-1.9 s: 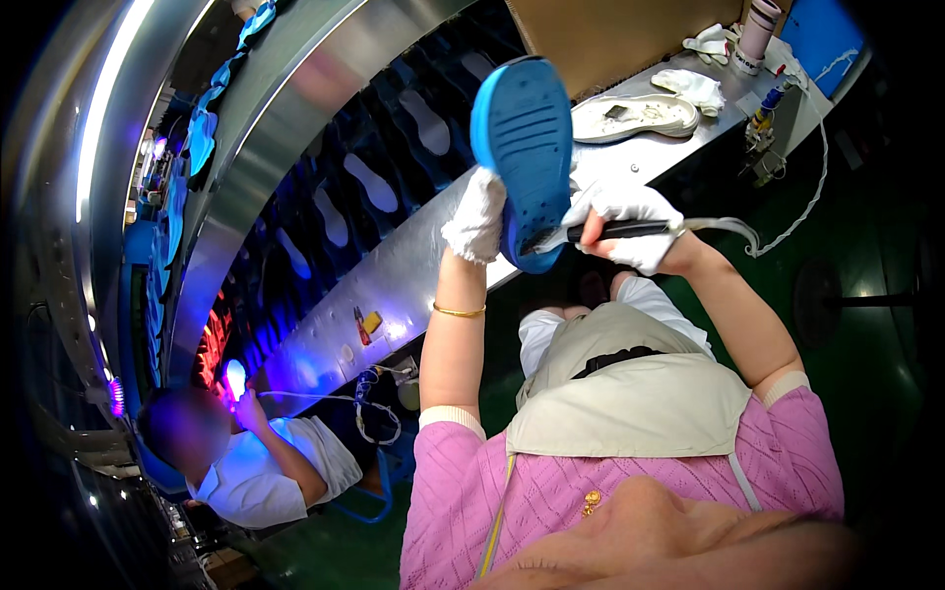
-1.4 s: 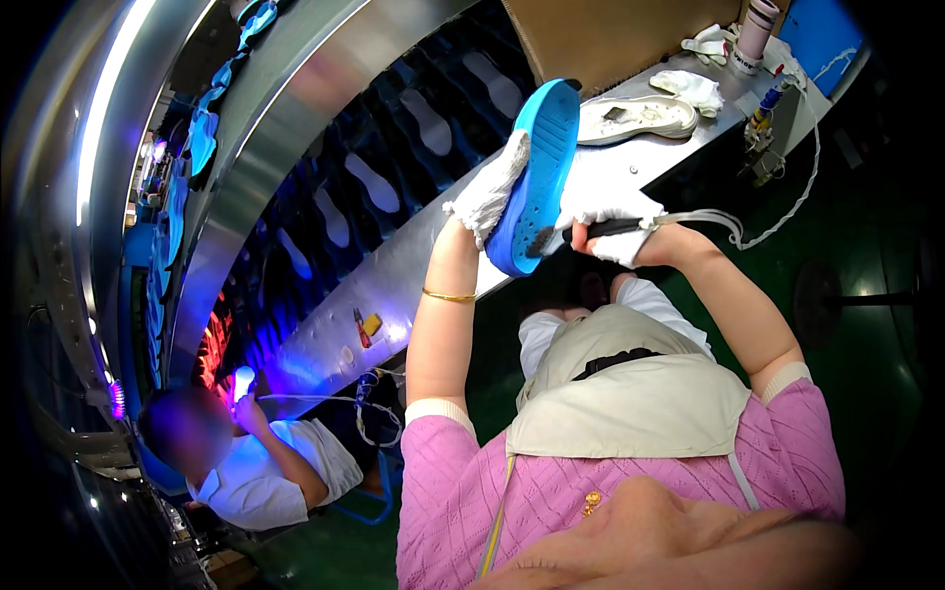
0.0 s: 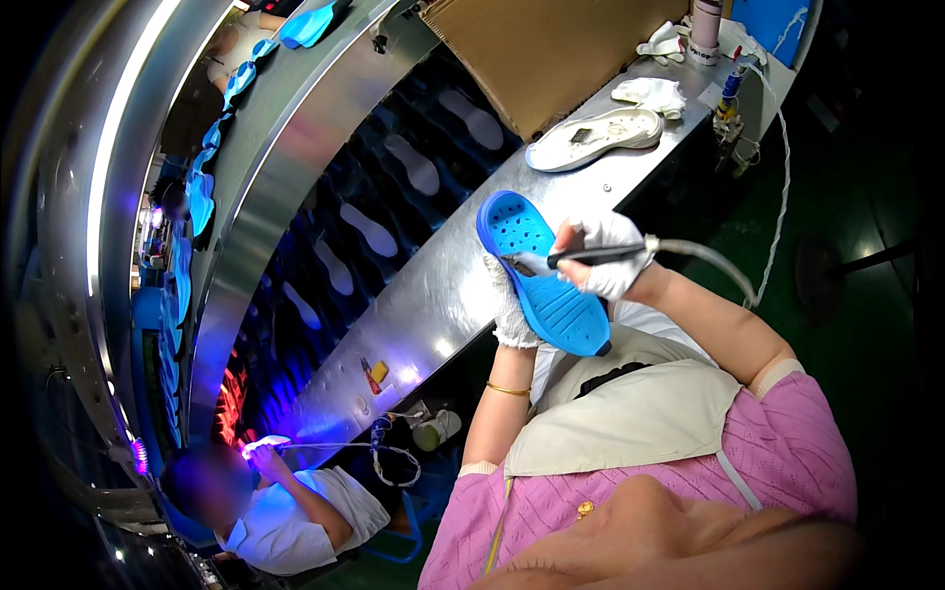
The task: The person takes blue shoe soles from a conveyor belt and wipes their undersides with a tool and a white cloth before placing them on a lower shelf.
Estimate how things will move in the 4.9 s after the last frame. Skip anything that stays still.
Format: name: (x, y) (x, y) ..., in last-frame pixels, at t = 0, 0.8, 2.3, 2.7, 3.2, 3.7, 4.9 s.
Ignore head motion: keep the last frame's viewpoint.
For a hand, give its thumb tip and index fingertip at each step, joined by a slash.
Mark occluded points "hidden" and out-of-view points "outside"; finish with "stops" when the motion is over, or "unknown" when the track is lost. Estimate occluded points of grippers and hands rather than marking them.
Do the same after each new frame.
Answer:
blue shoe sole: (542, 274) (500, 252) (469, 198) (498, 200) (538, 232) (496, 209) (505, 258)
black-handled brush with hose: (579, 257) (564, 301) (575, 292) (562, 282) (575, 256) (566, 290) (563, 173)
left hand: (486, 256)/(525, 231) (444, 249)/(490, 216) (418, 230)/(471, 190) (446, 203)/(502, 192) (502, 215)/(523, 211) (445, 225)/(503, 200) (460, 263)/(526, 246)
right hand: (561, 259)/(562, 250) (560, 304)/(554, 294) (561, 310)/(556, 303) (559, 300)/(556, 294) (573, 284)/(565, 278) (549, 307)/(549, 298) (535, 183)/(543, 176)

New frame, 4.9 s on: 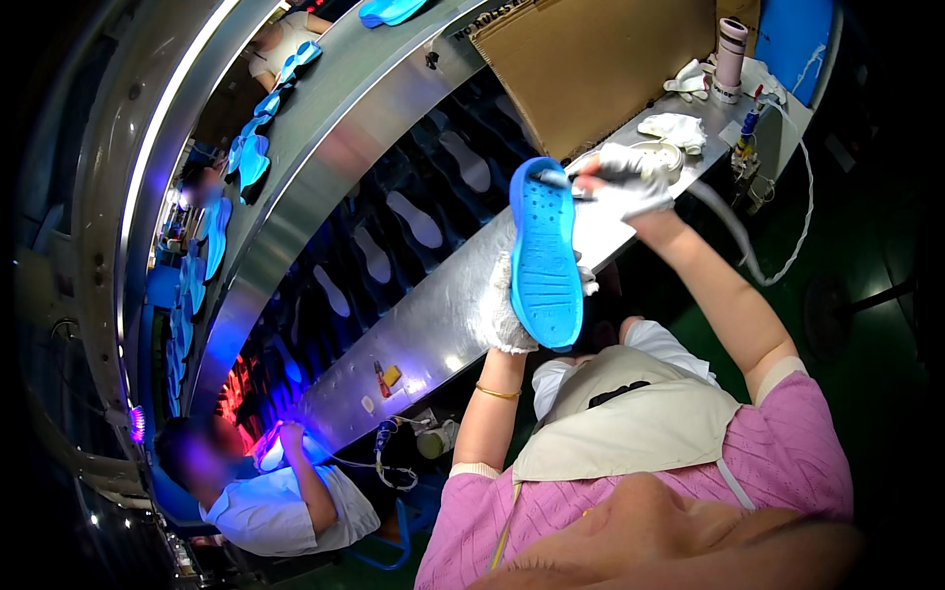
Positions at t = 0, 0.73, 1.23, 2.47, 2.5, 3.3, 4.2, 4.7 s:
blue shoe sole: (545, 254) (455, 206) (334, 60) (334, 60) (334, 60) (334, 60) (334, 60) hidden
blue shoe sole: (253, 162) (253, 162) (253, 162) (510, 373) (512, 370) (560, 315) (549, 326) (488, 278)
black-handled brush with hose: (602, 177) (610, 238) (643, 210) (624, 243) (623, 243) (559, 300) (605, 319) (571, 331)
left hand: (505, 252)/(565, 242) (397, 208)/(467, 179) (351, 96)/(351, 74) (387, 271)/(432, 305) (415, 277)/(463, 304) (477, 289)/(527, 257) (497, 319)/(542, 296) (451, 295)/(500, 243)
right hand: (579, 184)/(586, 179) (604, 253)/(604, 243) (620, 223)/(622, 205) (606, 250)/(610, 237) (606, 251)/(609, 237) (544, 307)/(543, 291) (585, 333)/(589, 321) (556, 348)/(557, 338)

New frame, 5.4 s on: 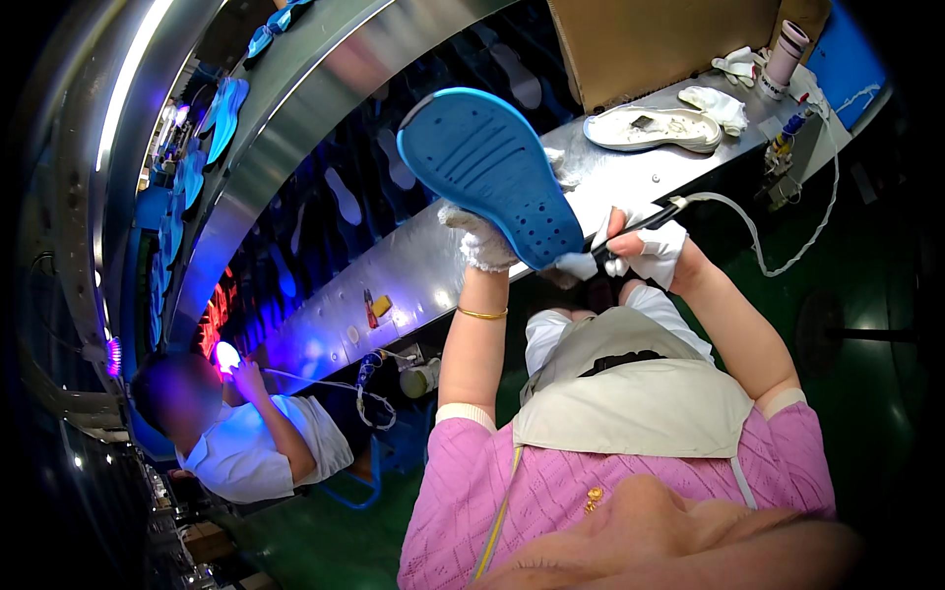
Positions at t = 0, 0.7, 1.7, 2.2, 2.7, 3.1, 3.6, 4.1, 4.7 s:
blue shoe sole: (493, 174) (563, 181) (487, 187) (578, 233) (556, 215) (551, 192) (531, 159) (534, 153) (572, 152)
black-handled brush with hose: (623, 237) (611, 242) (639, 186) (611, 234) (611, 250) (633, 208) (610, 250) (628, 240) (612, 241)
left hand: (426, 226)/(517, 141) (553, 141)/(570, 155) (439, 150)/(508, 144) (533, 203)/(579, 192) (502, 195)/(545, 175) (483, 212)/(544, 174) (481, 200)/(532, 158) (476, 182)/(532, 147) (514, 141)/(577, 144)
right hand: (615, 249)/(612, 238) (602, 265)/(597, 257) (625, 202)/(632, 187) (598, 229)/(600, 218) (602, 255)/(599, 240) (611, 216)/(614, 204) (593, 263)/(597, 251) (605, 255)/(609, 248) (601, 257)/(605, 247)

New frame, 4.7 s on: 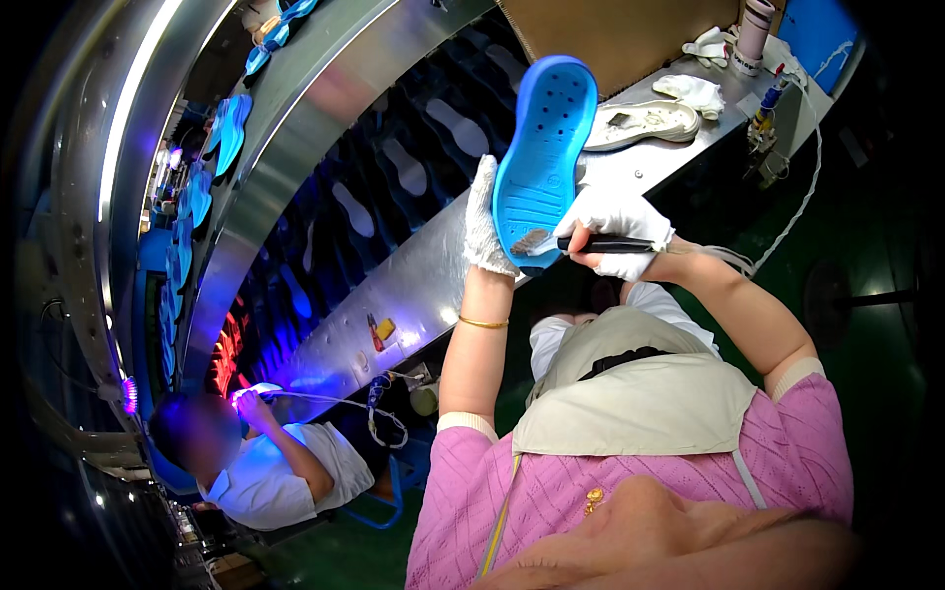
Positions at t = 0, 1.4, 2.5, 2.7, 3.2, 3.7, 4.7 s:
blue shoe sole: (543, 161) (528, 184) (515, 209) (484, 205) (465, 206) (342, 146) (288, 24)
black-handled brush with hose: (591, 243) (566, 261) (580, 192) (585, 246) (586, 264) (668, 180) (601, 170)
left hand: (486, 158)/(548, 152) (493, 203)/(531, 179) (462, 216)/(521, 192) (435, 220)/(495, 190) (414, 221)/(474, 189) (284, 167)/(374, 93) (293, 40)/(295, 27)
right hand: (582, 260)/(584, 250) (547, 260)/(550, 252) (563, 202)/(563, 191) (570, 247)/(559, 239) (573, 267)/(565, 259) (642, 186)/(656, 169) (580, 184)/(587, 169)

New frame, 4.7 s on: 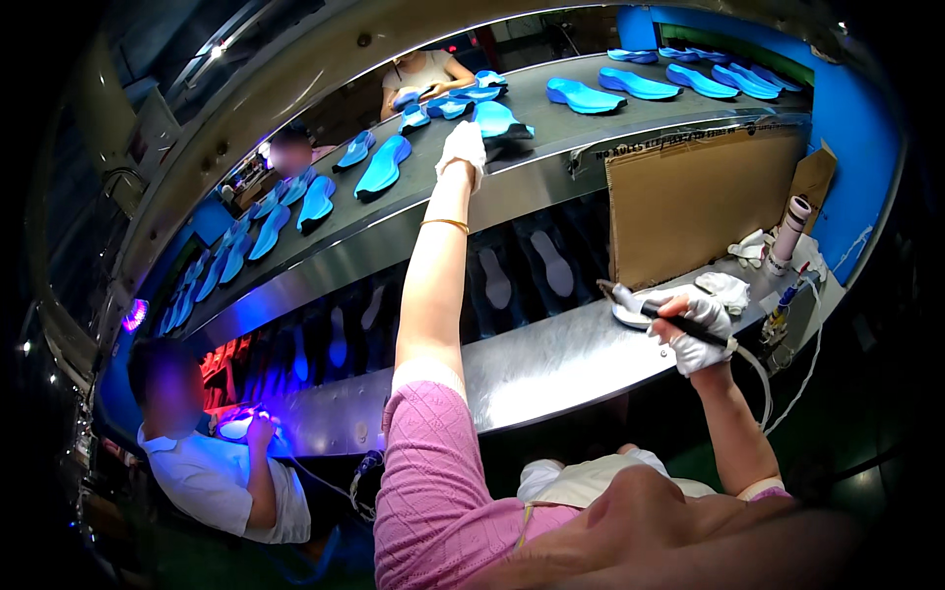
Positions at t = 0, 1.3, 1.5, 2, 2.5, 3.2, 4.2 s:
blue shoe sole: (382, 167) (504, 411) (550, 435) (573, 407) (569, 411) (566, 407) (561, 401)
black-handled brush with hose: (672, 319) (662, 356) (639, 383) (592, 416) (602, 419) stops
left hand: (478, 133)/(480, 123) (419, 291)/(442, 344) (506, 360)/(557, 368) (520, 365)/(569, 354) (511, 366)/(569, 357) (507, 361)/(564, 351) (501, 364)/(548, 344)
right hand: (656, 325)/(664, 316) (643, 364)/(647, 346) (634, 388)/(630, 374) (585, 413)/(592, 412) (598, 420)/(598, 416) stops

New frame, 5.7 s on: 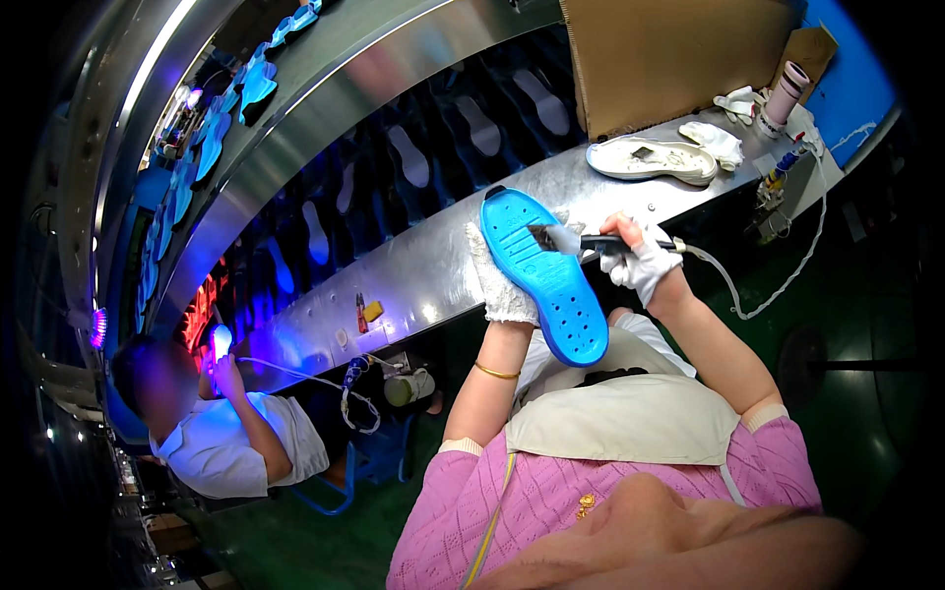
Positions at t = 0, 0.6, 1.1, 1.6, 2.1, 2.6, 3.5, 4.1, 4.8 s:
blue shoe sole: (548, 276) (561, 285) (552, 288) (551, 286) (555, 287) (565, 289) (572, 279) (578, 280) (559, 293)
black-handled brush with hose: (604, 243) (608, 227) (652, 200) (600, 272) (611, 231) (617, 233) (616, 232) (602, 251) (595, 314)
left hand: (486, 232)/(524, 209) (488, 227)/(545, 210) (491, 227)/(562, 214) (472, 230)/(542, 202) (482, 229)/(546, 210) (497, 227)/(564, 212) (491, 238)/(554, 213) (511, 241)/(558, 218) (491, 241)/(563, 225)
right hand: (623, 219)/(603, 237) (621, 198)/(609, 218) (667, 175)/(651, 192) (600, 286)/(605, 273) (632, 210)/(613, 228) (633, 206)/(621, 222) (602, 237)/(607, 226) (581, 270)/(584, 253) (586, 307)/(592, 296)

